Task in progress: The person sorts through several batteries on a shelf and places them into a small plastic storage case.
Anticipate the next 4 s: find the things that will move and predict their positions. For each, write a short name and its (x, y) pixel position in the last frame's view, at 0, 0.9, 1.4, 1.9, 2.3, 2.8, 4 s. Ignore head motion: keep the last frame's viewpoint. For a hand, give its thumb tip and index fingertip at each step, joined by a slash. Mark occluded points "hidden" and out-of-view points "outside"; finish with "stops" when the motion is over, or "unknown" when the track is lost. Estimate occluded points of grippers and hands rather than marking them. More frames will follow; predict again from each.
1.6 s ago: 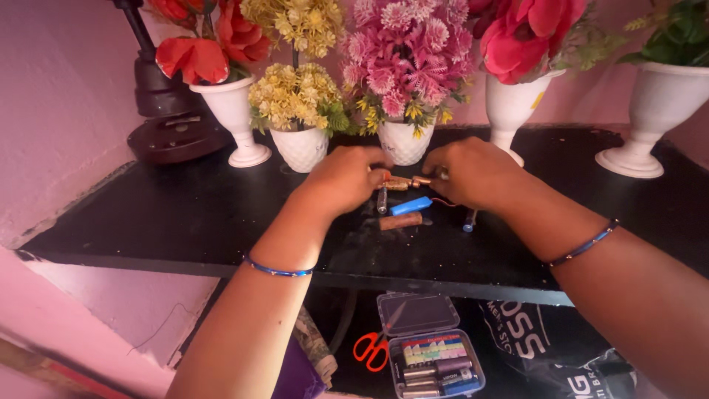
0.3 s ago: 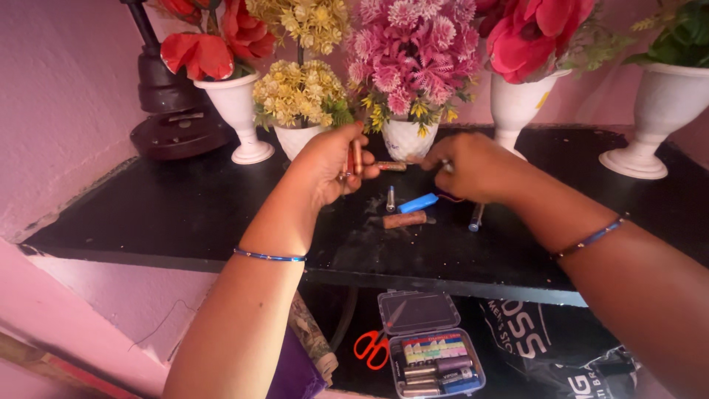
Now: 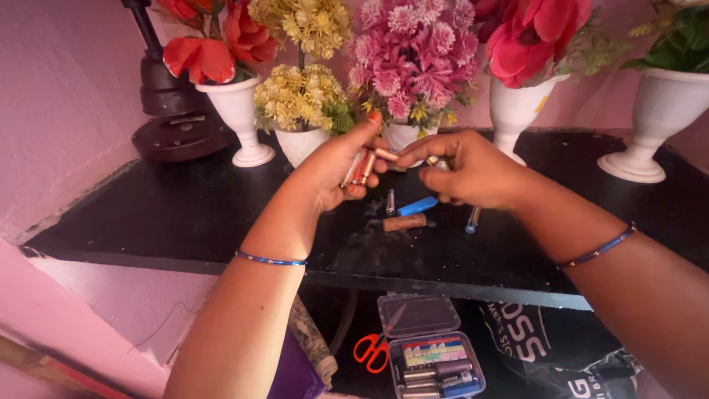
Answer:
worn gold battery: (395, 167) (395, 167) (398, 175) (434, 167) (458, 179) (472, 174) hidden
bunch of slim copper batteries: (360, 167) (362, 157) (370, 158) (380, 160) (373, 172) (375, 170) (393, 165)
bunch of gold and silver batteries: (436, 163) (448, 152) (450, 152) (446, 147) (450, 144) (447, 152) (468, 140)
left hand: (374, 117)/(383, 151) (369, 157)/(367, 154) (376, 170)/(383, 152) (405, 171)/(400, 160) (395, 136)/(398, 151) (387, 126)/(398, 151) (400, 143)/(408, 129)
right hand: (426, 179)/(404, 168) (428, 169)/(420, 162) (431, 167)/(425, 163) (421, 161)/(421, 153) (429, 150)/(428, 153) (421, 168)/(426, 156) (466, 106)/(458, 96)

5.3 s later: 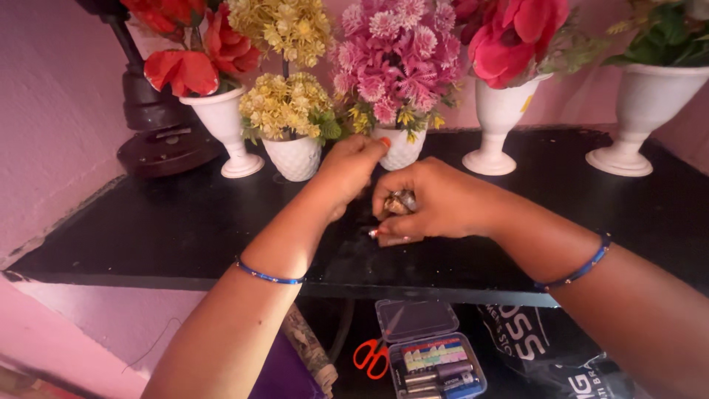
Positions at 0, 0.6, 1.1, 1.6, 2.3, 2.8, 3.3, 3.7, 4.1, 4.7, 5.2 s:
thick brown battery: (399, 238) (409, 241) (409, 241) (409, 241) (409, 241) (409, 241) (409, 241) (409, 245) (392, 171) (387, 164) hidden
slim silver and blue battery: (376, 209) (376, 209) (377, 173) (365, 165) (378, 179) (372, 177) (365, 183) (362, 190) (366, 188) (364, 176) (353, 167)
slim silver and blue battery: (460, 223) (460, 223) (460, 223) (451, 220) (394, 185) (382, 176) (370, 180) (366, 190) (371, 189) (369, 174) hidden
bunch of slim copper batteries: hidden hidden hidden (348, 184) (367, 169) (362, 179) (357, 179) (354, 194) (358, 188) (356, 180) hidden
bunch of gold and silver batteries: (400, 203) (470, 117) (503, 108) (454, 200) (425, 164) (453, 138) (437, 179) (426, 209) (430, 163) (424, 152) (424, 180)
left hand: (384, 139)/(383, 155) (387, 187)/(359, 195) (377, 171)/(372, 177) (365, 166)/(380, 150) (390, 185)/(393, 166) (381, 172)/(391, 159) (380, 174)/(384, 166) (385, 181)/(390, 176) (377, 147)/(390, 176) (389, 174)/(384, 168) (387, 179)/(364, 171)
right hand: (390, 233)/(388, 222) (441, 130)/(443, 112) (493, 68)/(490, 76) (460, 227)/(449, 219) (396, 189)/(401, 181) (423, 130)/(418, 122) (417, 213)/(412, 203) (417, 252)/(410, 239) (403, 192)/(397, 186) (402, 172)/(397, 158) (422, 208)/(407, 188)

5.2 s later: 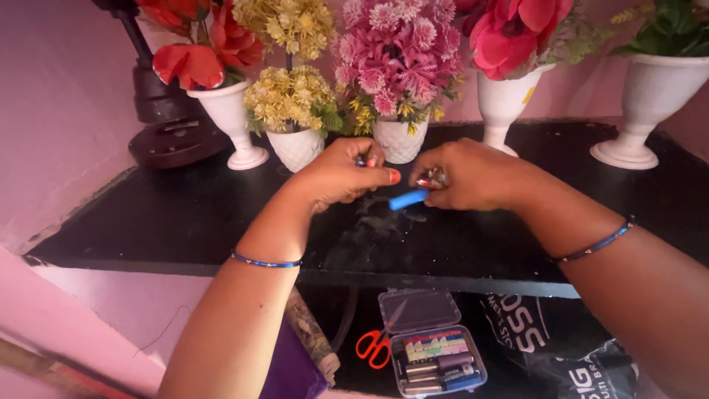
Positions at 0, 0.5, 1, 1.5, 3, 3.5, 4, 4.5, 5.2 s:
blue battery with red wire: (409, 199) (402, 184) (395, 175) (395, 170) (410, 162) (469, 381) outside outside outside
slim silver and blue battery: (361, 163) (366, 172) (361, 166) (360, 163) (368, 161) (384, 164) (369, 175) hidden hidden
bunch of gold and silver batteries: (433, 177) (441, 145) (482, 108) (455, 158) (439, 151) (508, 350) outside outside outside
left hand: (396, 176)/(373, 168) (393, 198)/(368, 186) (392, 191)/(372, 177) (391, 189)/(376, 174) (405, 179)/(375, 171) (414, 185)/(381, 173) (396, 196)/(384, 194) outside outside
right hand: (430, 206)/(416, 185) (421, 170)/(415, 150) (452, 126)/(452, 110) (442, 191)/(426, 176) (412, 160)/(409, 148) outside/(453, 381) outside outside outside

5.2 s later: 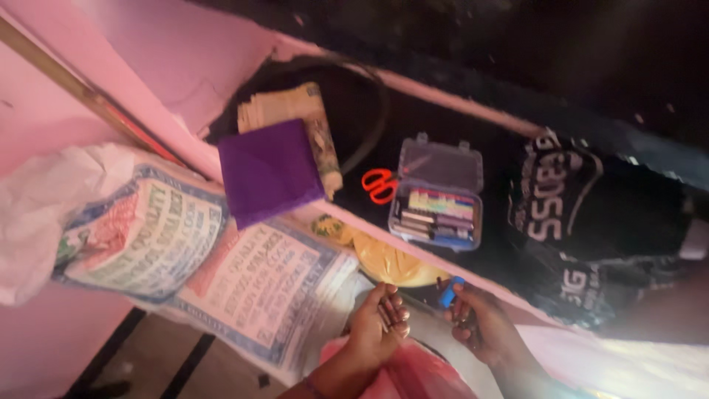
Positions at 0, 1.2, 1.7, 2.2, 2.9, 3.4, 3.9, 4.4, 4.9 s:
blue battery with red wire: (450, 293) (401, 215) (397, 201) stops
bunch of slim copper batteries: (390, 318) (346, 269) (331, 264) (313, 265) (313, 262) (311, 264) (319, 262) (323, 259) (379, 239)
bunch of gold and silver batteries: (462, 314) (414, 221) (406, 217) (409, 215) (410, 217) (410, 217) (410, 217) hidden hidden
left hand: (382, 284)/(391, 292) (351, 247)/(359, 251) (336, 243)/(342, 247) (317, 244)/(324, 249) (317, 243)/(324, 248) (314, 244)/(320, 249) (323, 242)/(329, 248) (333, 239)/(335, 245) (395, 242)/(392, 241)
right hand: (460, 285)/(450, 286) (416, 239)/(417, 225) (414, 226)/(414, 214) (426, 225)/(423, 211) (419, 222)/(417, 211) (424, 219)/(421, 207) (414, 218)/(418, 218) (403, 214)/(407, 212) (402, 217)/(404, 210)

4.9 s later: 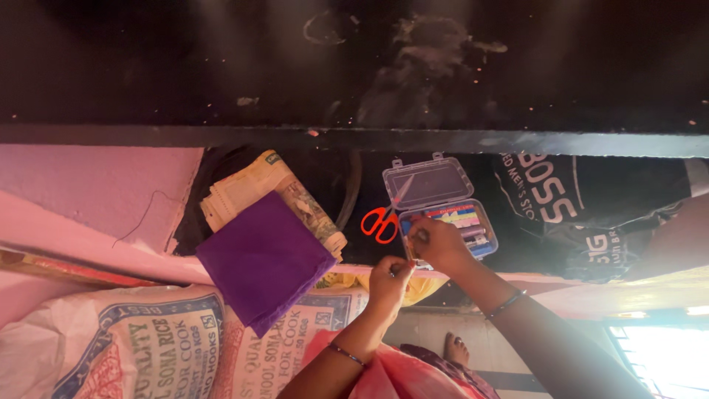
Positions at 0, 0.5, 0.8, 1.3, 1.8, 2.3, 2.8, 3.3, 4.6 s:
bunch of slim copper batteries: (397, 269) (408, 251) (407, 249) (375, 235) (383, 246) (410, 248) (414, 264) (408, 262) hidden
left hand: (413, 266)/(409, 267) (421, 266)/(407, 237) (414, 252)/(405, 247) (374, 238)/(373, 241) (375, 247)/(377, 253) (405, 244)/(407, 246) (389, 227)/(429, 238) (388, 222)/(426, 233) (419, 240)/(412, 239)
right hand: (413, 242)/(412, 234) (419, 232)/(417, 230) (437, 230)/(437, 222) (412, 237)/(418, 234) (407, 251)/(412, 239) (479, 195)/(443, 208) (459, 226)/(452, 218) (417, 250)/(422, 248) (489, 211)/(476, 217)

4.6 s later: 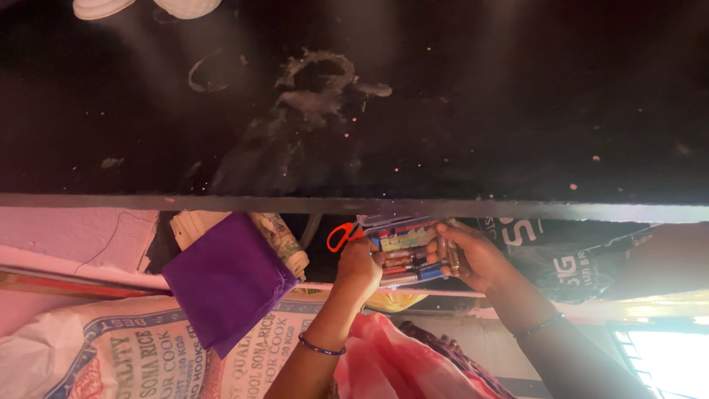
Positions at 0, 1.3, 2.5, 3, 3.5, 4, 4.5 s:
left hand: (381, 253)/(375, 252) (369, 258)/(370, 260) (355, 243)/(351, 247) (361, 236)/(357, 223) (355, 236)/(351, 230) (357, 239)/(364, 233) (366, 250)/(364, 239)
right hand: (443, 226)/(433, 232) (408, 244)/(408, 245) (383, 262)/(366, 246) (384, 262)/(371, 247) (385, 263)/(371, 246) (394, 247)/(379, 231) (415, 227)/(405, 222)

